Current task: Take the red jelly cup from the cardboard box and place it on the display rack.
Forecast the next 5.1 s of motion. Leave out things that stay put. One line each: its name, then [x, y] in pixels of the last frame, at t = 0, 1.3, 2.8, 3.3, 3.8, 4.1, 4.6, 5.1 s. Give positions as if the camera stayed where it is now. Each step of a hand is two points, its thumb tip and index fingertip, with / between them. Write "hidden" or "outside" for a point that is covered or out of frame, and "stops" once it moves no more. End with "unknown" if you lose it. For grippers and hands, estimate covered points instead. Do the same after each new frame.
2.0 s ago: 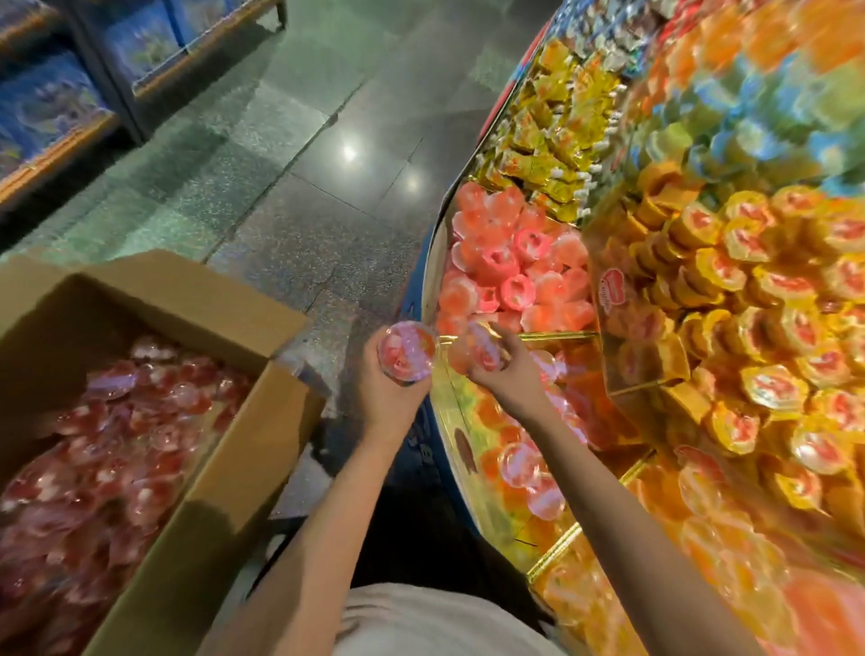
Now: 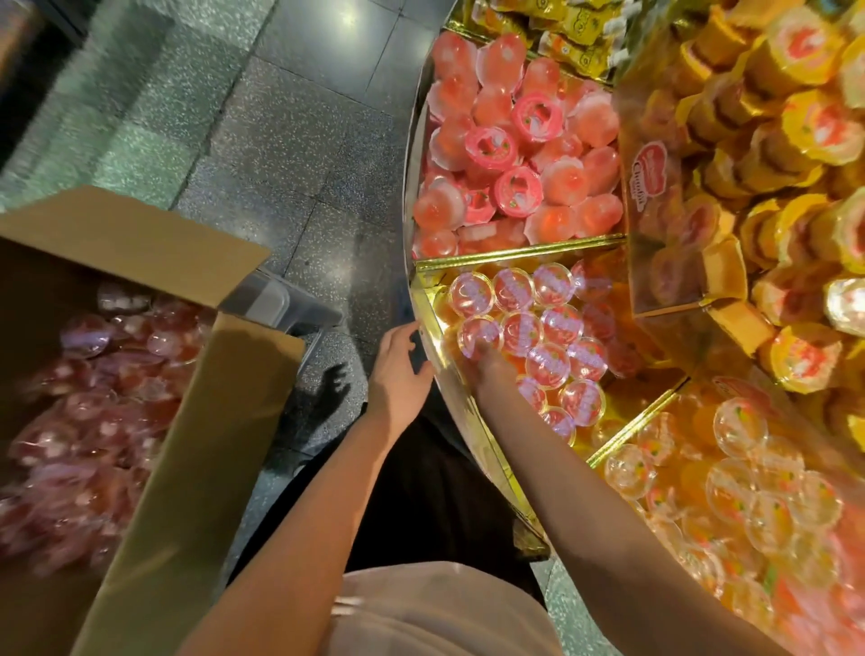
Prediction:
red jelly cup: hidden hidden [58, 583] [45, 586] [5, 550] [179, 463] [423, 402] [454, 402]
red jelly cup: hidden hidden [27, 445] [74, 464] [45, 498] [230, 453] [506, 386] [483, 385]
left hand: [426, 359]/[416, 319] [74, 595]/[73, 581] [84, 578]/[39, 602] [75, 580]/[9, 597] [59, 553]/outside [226, 487]/[172, 442] [450, 427]/[412, 372] [478, 425]/[445, 372]
right hand: [478, 338]/[479, 362] [106, 475]/[114, 458] [30, 474]/[30, 430] [85, 495]/[78, 435] [55, 537]/[44, 457] [207, 496]/[244, 394] [509, 419]/[511, 346] [480, 417]/[494, 364]

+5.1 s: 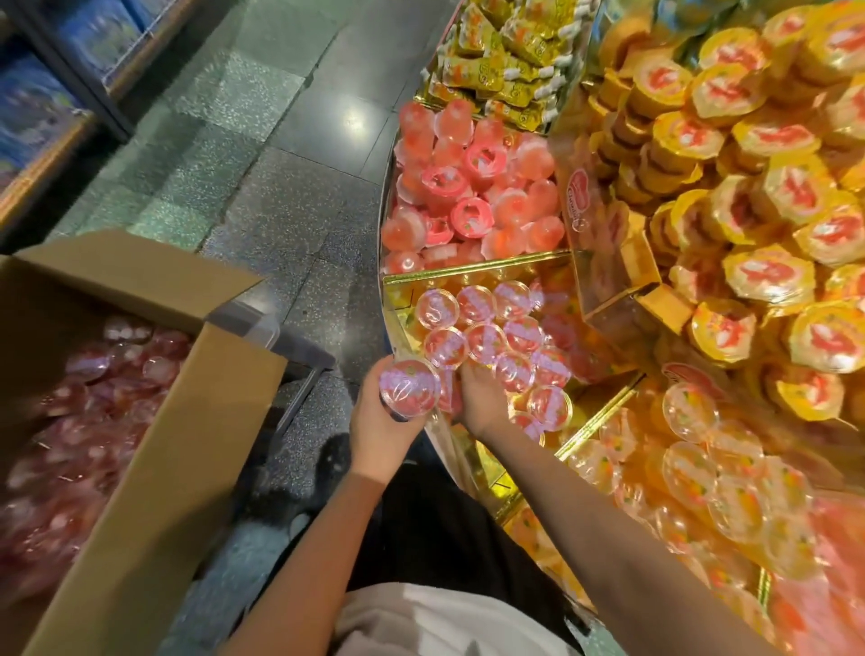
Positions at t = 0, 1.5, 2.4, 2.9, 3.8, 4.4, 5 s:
red jelly cup: [409, 387] [489, 465] hidden hidden hidden hidden hidden
red jelly cup: hidden hidden hidden hidden [148, 409] [44, 557] [58, 550]
red jelly cup: hidden hidden hidden hidden [58, 483] [58, 483] [123, 492]
left hand: [433, 410]/[400, 357] [454, 484]/[455, 422] [147, 494]/[160, 464] [57, 559]/[60, 541] [30, 527]/outside [72, 544]/[10, 565] [80, 526]/[34, 556]
right hand: [449, 424]/[461, 372] [498, 449]/[477, 434] [186, 421]/[186, 420] [123, 450]/[102, 438] [145, 404]/[156, 385] [98, 500]/[127, 493] [147, 495]/[145, 486]

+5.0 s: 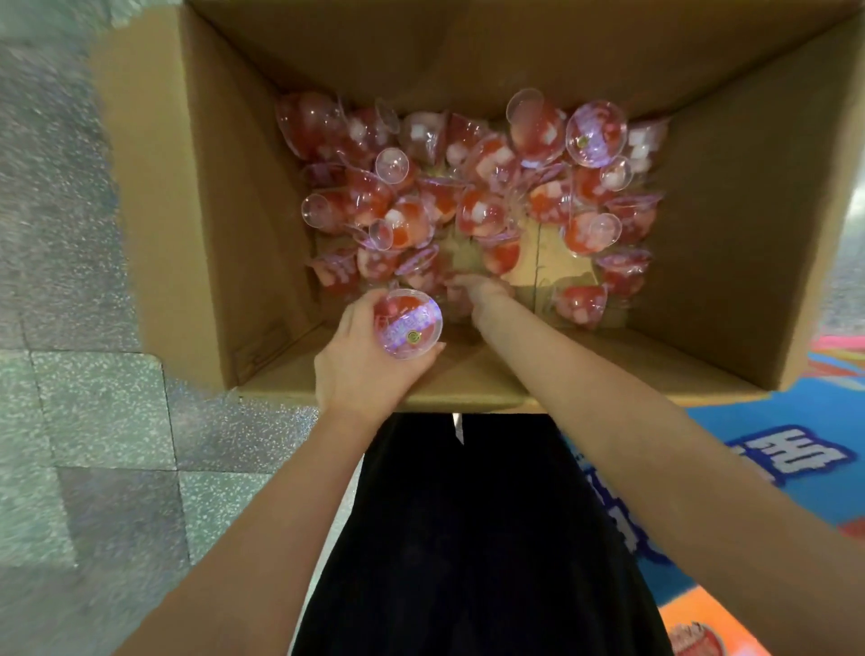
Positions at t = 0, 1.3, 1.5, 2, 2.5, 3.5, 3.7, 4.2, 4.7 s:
red jelly cup: [407, 323] outside outside outside outside outside outside hidden hidden
red jelly cup: [457, 298] outside outside outside outside stops
left hand: [442, 341]/[388, 289] outside outside outside outside outside outside outside outside/[772, 632]
right hand: [443, 288]/[452, 282] outside outside outside outside outside outside outside outside

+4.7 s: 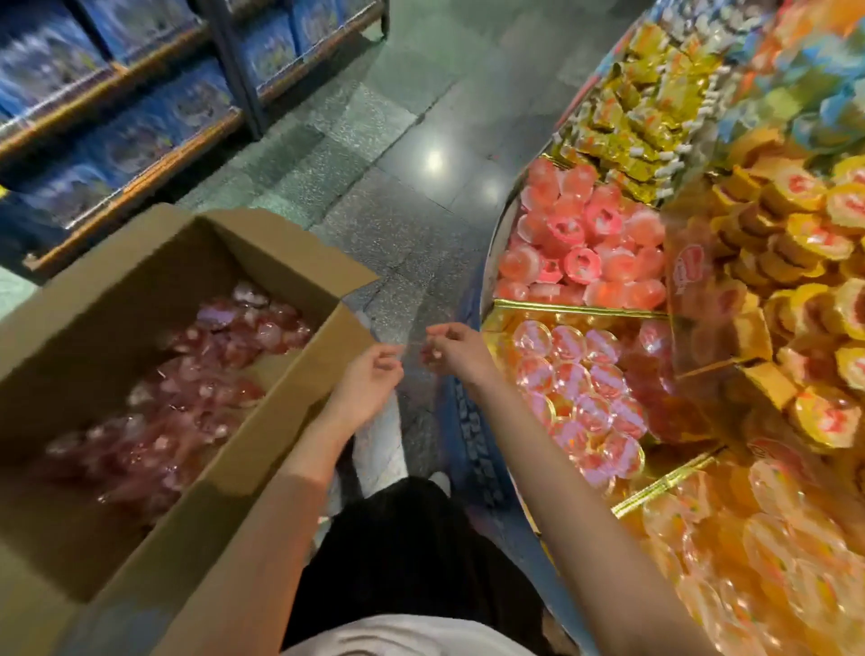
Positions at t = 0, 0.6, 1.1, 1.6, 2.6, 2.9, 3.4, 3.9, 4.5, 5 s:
red jelly cup: hidden hidden [201, 432] [184, 470] [112, 524] [110, 520] [112, 426] [415, 297] [632, 339] [638, 363]
red jelly cup: hidden hidden [130, 446] [130, 446] [159, 452] [162, 453] [160, 380] [475, 314] [674, 411] [679, 415]
left hand: [392, 375]/[395, 358] [144, 496]/[146, 478] [132, 514]/[99, 505] [118, 503]/[81, 512] [146, 515]/[81, 524] [144, 509]/[80, 519] [154, 419]/[89, 420] [455, 316]/[401, 277] [652, 362]/[616, 309] [648, 392]/[622, 333]
right hand: [429, 345]/[426, 335] [180, 426]/[188, 417] [197, 451]/[210, 425] [198, 474]/[193, 455] [156, 443]/[184, 448] [159, 451]/[183, 443] [156, 406]/[199, 341] [440, 320]/[481, 307] [639, 401]/[668, 429] unknown

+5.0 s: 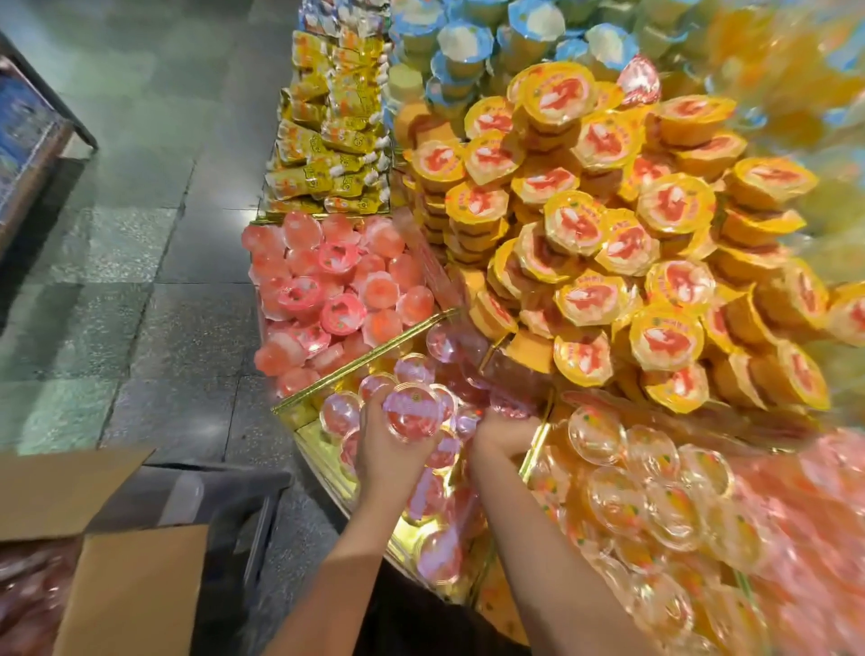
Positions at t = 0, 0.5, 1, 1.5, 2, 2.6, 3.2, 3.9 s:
red jelly cup: [412, 411] [411, 421] [403, 425] [416, 375] [412, 359] stops
red jelly cup: [500, 412] [513, 404] stops
left hand: [442, 430]/[391, 382] [441, 440]/[393, 390] [433, 440]/[384, 396] [397, 430]/[364, 398] [379, 467]/[376, 435] [207, 579]/[202, 550] outside outside

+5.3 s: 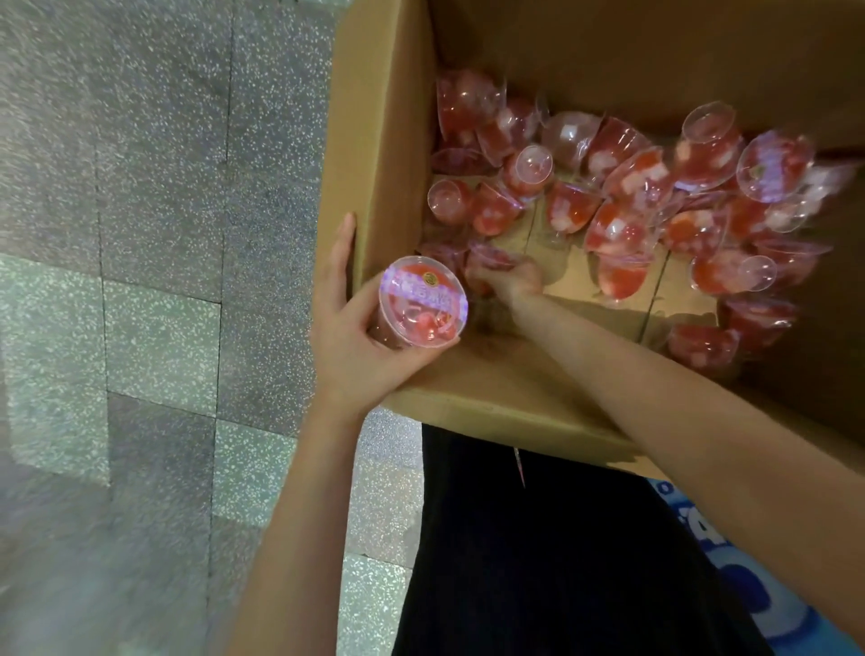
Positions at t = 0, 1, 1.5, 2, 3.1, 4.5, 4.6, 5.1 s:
red jelly cup: [423, 302] outside hidden outside outside outside outside hidden
red jelly cup: [489, 264] outside outside outside hidden hidden hidden hidden
left hand: [456, 326]/[421, 280] outside outside outside outside outside outside [626, 481]/[648, 428]
right hand: [458, 274]/[480, 267] outside outside outside outside outside outside [802, 485]/[772, 521]

